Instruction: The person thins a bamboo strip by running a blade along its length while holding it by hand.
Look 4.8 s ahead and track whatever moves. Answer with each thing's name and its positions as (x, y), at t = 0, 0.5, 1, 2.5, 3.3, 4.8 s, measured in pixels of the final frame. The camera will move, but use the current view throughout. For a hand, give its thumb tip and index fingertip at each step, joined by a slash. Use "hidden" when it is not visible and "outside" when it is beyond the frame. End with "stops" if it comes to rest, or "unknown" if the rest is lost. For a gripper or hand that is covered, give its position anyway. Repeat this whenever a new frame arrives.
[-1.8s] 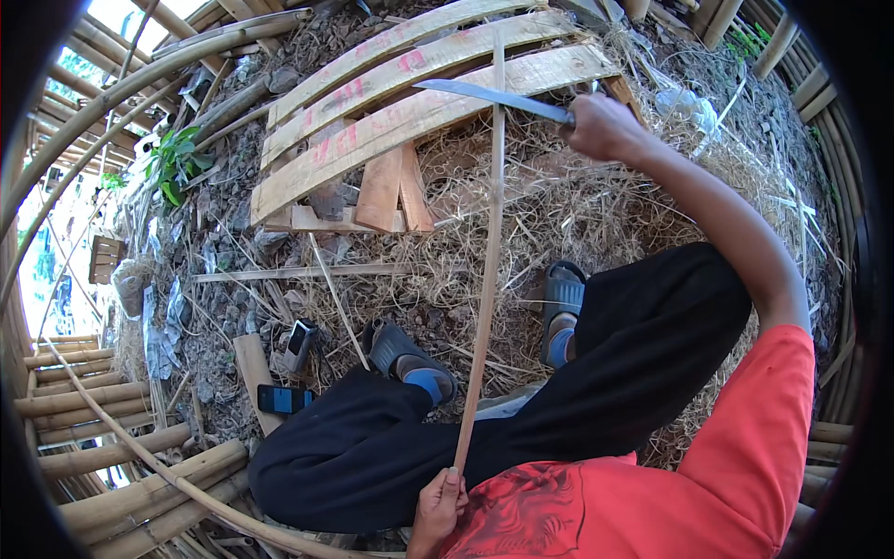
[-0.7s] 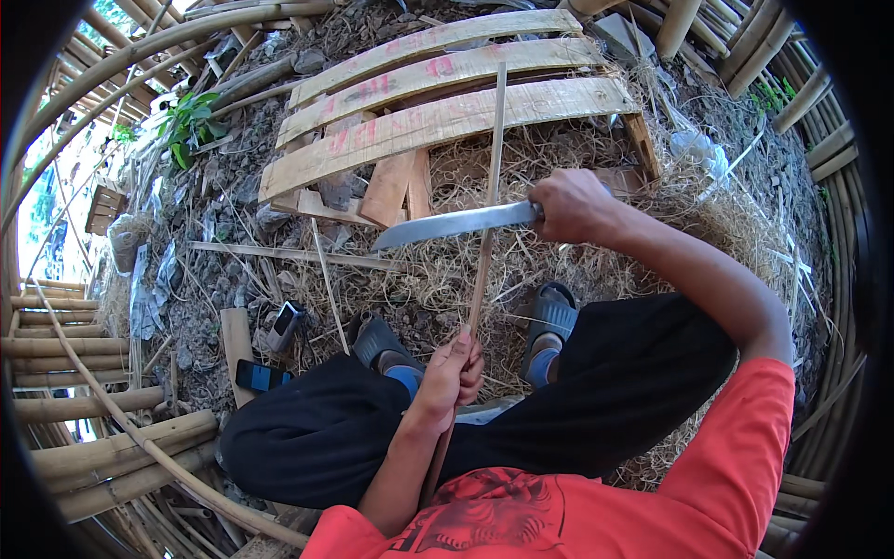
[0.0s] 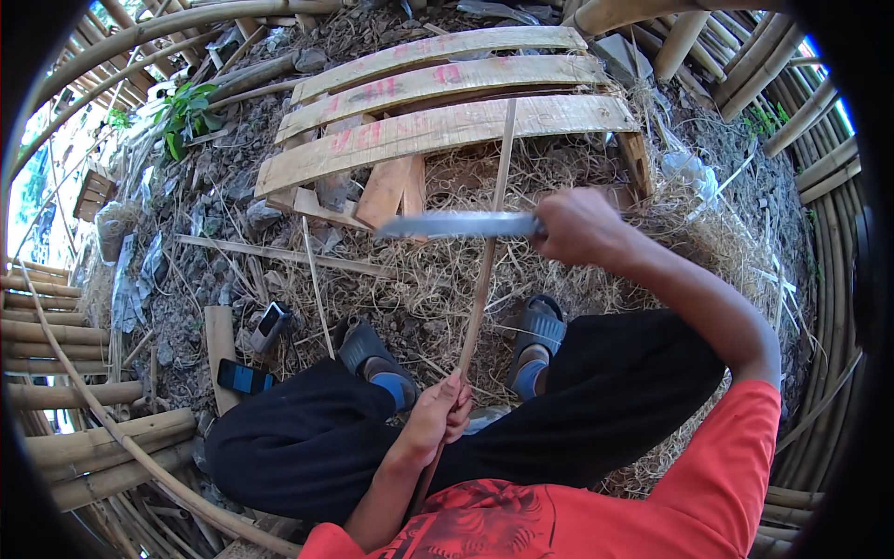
long steel knife with dark handle: (475, 224) (473, 206) (463, 226) (513, 138) (489, 217) (527, 159)
left hand: (453, 368)/(460, 398) (451, 378)/(455, 409) (448, 379)/(444, 413) (445, 400)/(441, 434) (451, 385)/(456, 420) (456, 383)/(458, 420)
right hand: (546, 234)/(554, 231) (538, 213)/(546, 210) (537, 220)/(544, 216) (567, 174)/(589, 179) (562, 231)/(573, 230) (590, 191)/(600, 194)

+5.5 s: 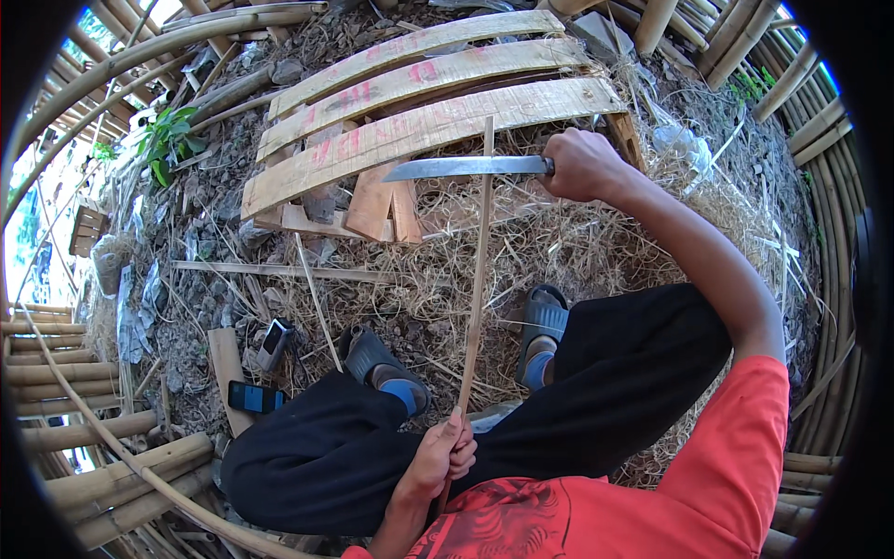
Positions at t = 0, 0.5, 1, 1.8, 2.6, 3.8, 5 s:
long steel knife with dark handle: (481, 166) (508, 128) (513, 127) (453, 288) (453, 302) (460, 284) (454, 311)
left hand: (453, 406)/(459, 442) (449, 410)/(455, 445) (452, 409)/(457, 444) (461, 382)/(468, 417) (456, 384)/(477, 409) (460, 396)/(471, 417) (460, 398)/(470, 416)
right hand: (550, 171)/(564, 168) (569, 151)/(584, 152) (568, 164)/(587, 169) (540, 264)/(543, 256) (544, 286)/(545, 273) (553, 269)/(551, 260) (540, 285)/(542, 271)

